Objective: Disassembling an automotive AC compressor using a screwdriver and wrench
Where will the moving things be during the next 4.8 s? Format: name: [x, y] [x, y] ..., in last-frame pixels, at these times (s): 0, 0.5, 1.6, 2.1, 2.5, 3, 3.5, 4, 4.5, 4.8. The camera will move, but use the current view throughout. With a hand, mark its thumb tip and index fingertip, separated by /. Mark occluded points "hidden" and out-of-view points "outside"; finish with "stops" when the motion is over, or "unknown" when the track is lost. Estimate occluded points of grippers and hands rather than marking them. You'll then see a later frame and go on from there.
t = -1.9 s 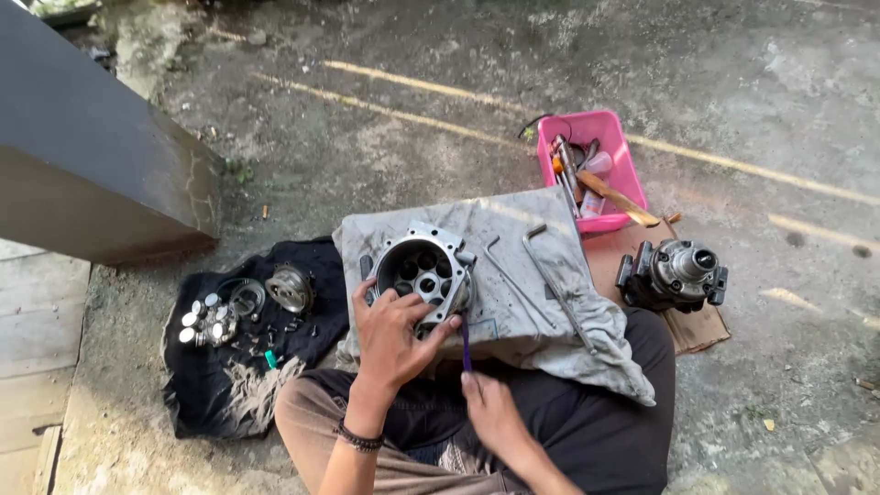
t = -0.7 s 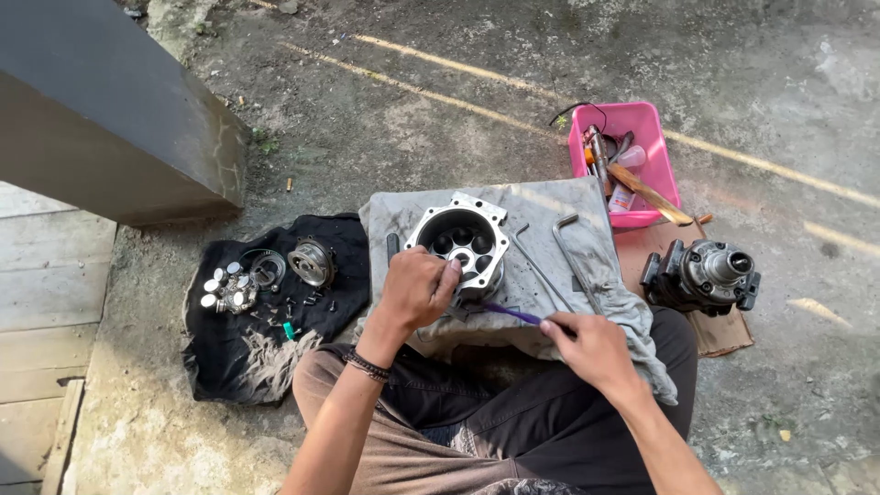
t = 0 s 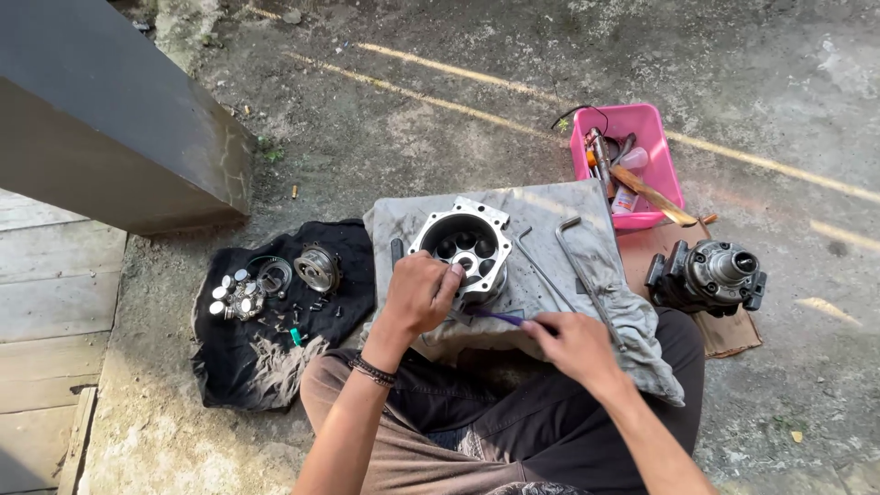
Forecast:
silver metal compressor housing: [462, 253] [459, 250] [460, 254] [460, 254] [460, 254] [454, 248] [501, 250] [475, 260] [471, 271] [476, 273]
purple toothbrush: [509, 319] [554, 315] [553, 291] [546, 291] [554, 333] [562, 340] [576, 310] [561, 315] [526, 323] [526, 327]
left hand: [458, 265]/[433, 299] [454, 276]/[443, 297] [481, 342]/[469, 351] [460, 348]/[465, 356] [510, 358]/[499, 345] [505, 257]/[486, 261] [490, 262]/[484, 260] [452, 280]/[453, 279] [455, 284]/[457, 290] [469, 294]/[468, 297]
right hand: [529, 325]/[530, 331] [578, 336]/[578, 346] [570, 318]/[567, 313] [570, 317]/[564, 302] [576, 361]/[563, 354] [584, 370]/[569, 364] [590, 342]/[577, 336] [571, 348]/[556, 337] [536, 350]/[527, 349] [535, 351]/[527, 358]

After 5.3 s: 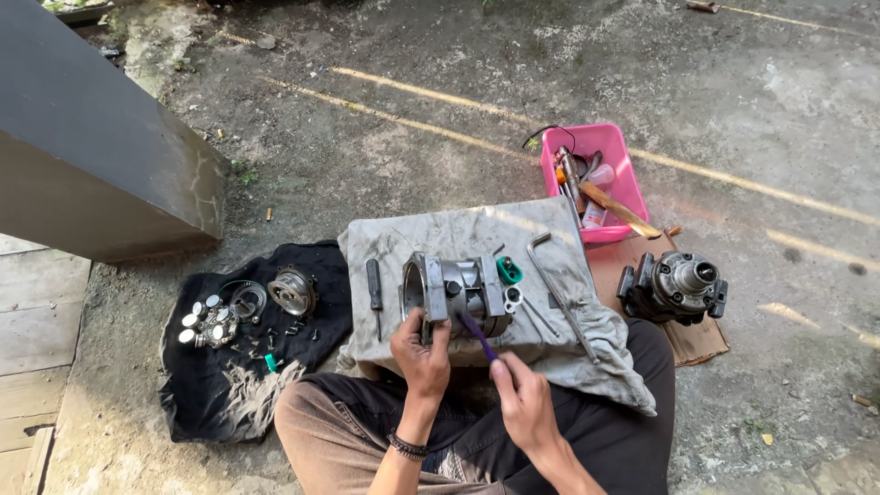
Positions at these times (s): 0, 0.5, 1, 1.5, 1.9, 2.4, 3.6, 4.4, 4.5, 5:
purple toothbrush: [478, 337] [457, 325] [480, 347] [486, 312] [485, 306] [500, 329] [505, 329] [503, 321] [500, 310] [507, 329]
left hand: [446, 321]/[446, 322] [414, 329]/[430, 343] [432, 322]/[439, 341] [448, 313]/[435, 345] [450, 312]/[446, 331] [459, 312]/[442, 344] [474, 313]/[451, 344] stops
right hand: [496, 367]/[491, 382] [472, 352]/[479, 371] [491, 370]/[500, 400] [500, 343]/[505, 360] [496, 336]/[502, 358] [510, 360]/[517, 379] [512, 358]/[521, 377] [509, 346]/[512, 363] [505, 337]/[511, 358] [513, 358]/[517, 375]

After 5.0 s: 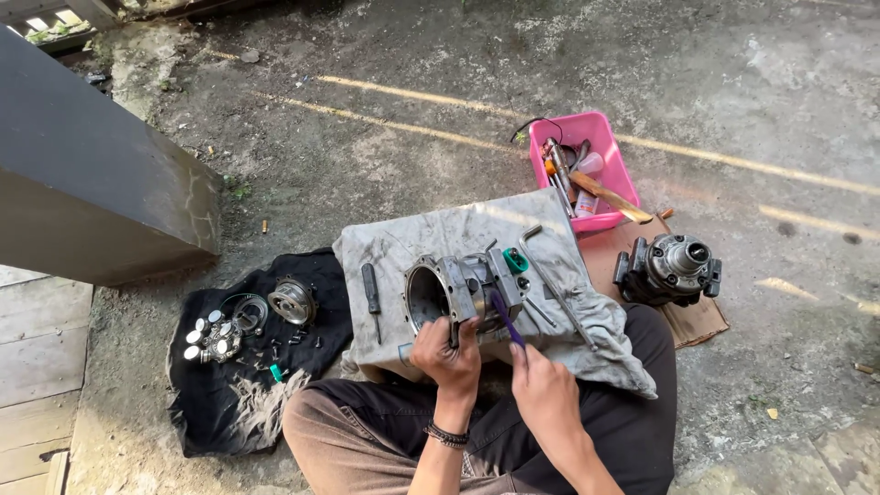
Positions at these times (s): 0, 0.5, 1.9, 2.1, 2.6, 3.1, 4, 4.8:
purple toothbrush: [509, 323] [510, 337] [509, 331] [504, 363] [499, 320] [492, 339] [483, 322] [489, 320]
right hand: [516, 351]/[522, 368] [518, 367]/[526, 385] [514, 352]/[522, 376] [514, 388]/[525, 421] [502, 344]/[503, 376] [496, 365]/[508, 402] [491, 351]/[503, 384] [502, 349]/[522, 384]

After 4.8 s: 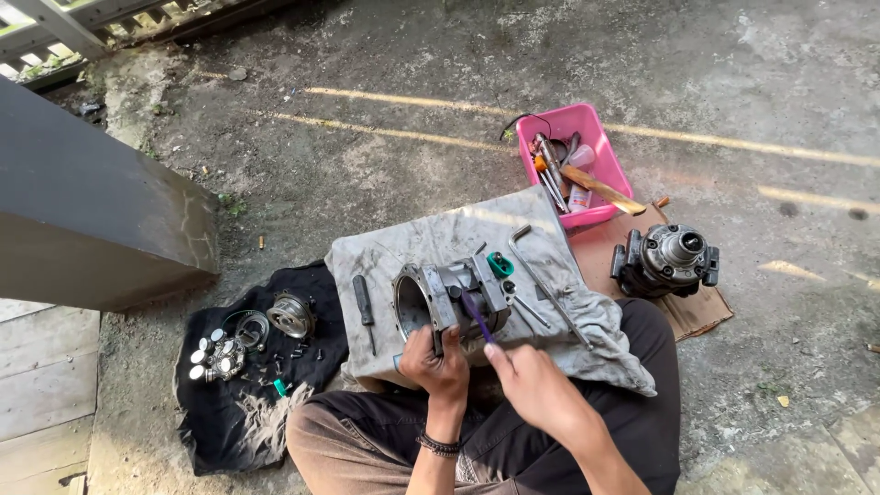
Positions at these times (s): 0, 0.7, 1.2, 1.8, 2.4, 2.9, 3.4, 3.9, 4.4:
silver metal compressor housing: [450, 301] [453, 299] [453, 293] [456, 293] [451, 268] [441, 278] stops
purple toothbrush: [478, 319] [504, 333] [503, 343] [511, 350] [520, 341] [501, 326] [503, 284] [502, 301] [495, 282]
left hand: [452, 319]/[441, 347] [458, 320]/[450, 336] [457, 306]/[457, 294] [454, 292]/[458, 291] [450, 305]/[443, 270] [415, 317]/[416, 288] [448, 276]/[432, 296] [452, 271]/[431, 303] [457, 273]/[434, 304]
right hand: [492, 347]/[515, 380] [525, 364]/[531, 378] [520, 369]/[525, 387] [530, 373]/[525, 377] [535, 360]/[525, 363] [514, 350]/[506, 357] [515, 302]/[510, 316] [517, 327]/[519, 331] [508, 303]/[514, 317]

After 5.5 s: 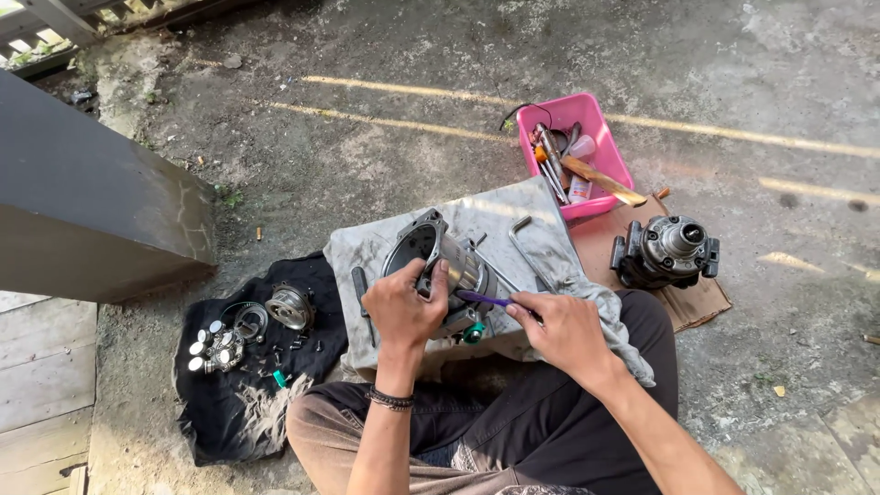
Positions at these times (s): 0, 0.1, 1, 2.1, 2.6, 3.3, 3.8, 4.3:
silver metal compressor housing: [436, 276] [436, 276] [429, 280] [431, 278] [425, 249] [428, 259] [438, 266] [451, 271]
purple toothbrush: [492, 301] [490, 299] [492, 259] [542, 253] [560, 228] [554, 240] [544, 281] [548, 280]
left hand: [444, 263]/[427, 287] [445, 263]/[426, 289] [416, 275]/[401, 306] [430, 280]/[409, 300] [451, 293]/[433, 283] [448, 301]/[439, 292] [429, 325]/[437, 284] [444, 350]/[409, 308]
right hand: [513, 306]/[510, 302] [515, 301]/[515, 299] [509, 265]/[509, 262] [558, 260]/[544, 276] [574, 245]/[573, 248] [566, 257]/[571, 254] [561, 307]/[562, 300] [563, 301]/[569, 286]

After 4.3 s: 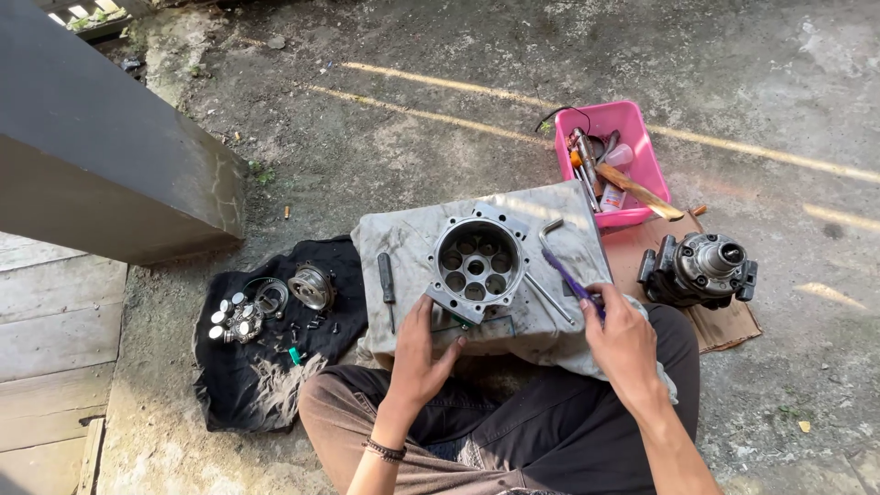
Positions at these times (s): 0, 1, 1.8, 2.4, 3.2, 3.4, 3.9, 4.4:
silver metal compressor housing: [476, 264] [479, 262] [474, 262] [460, 266] [458, 268] [458, 268] [454, 265] [450, 266]
left hand: [461, 342]/[430, 296] [443, 316]/[432, 294] [432, 304]/[432, 295] [458, 330]/[406, 287] [450, 331]/[406, 295] [464, 328]/[436, 292] [461, 320]/[446, 297] [454, 323]/[439, 298]
right hand: [587, 306]/[594, 291] [578, 289]/[585, 263] [469, 274]/[493, 261] [480, 244]/[479, 239] [473, 251]/[479, 247] [473, 251]/[472, 240] [494, 248]/[507, 218] [461, 319]/[458, 296]

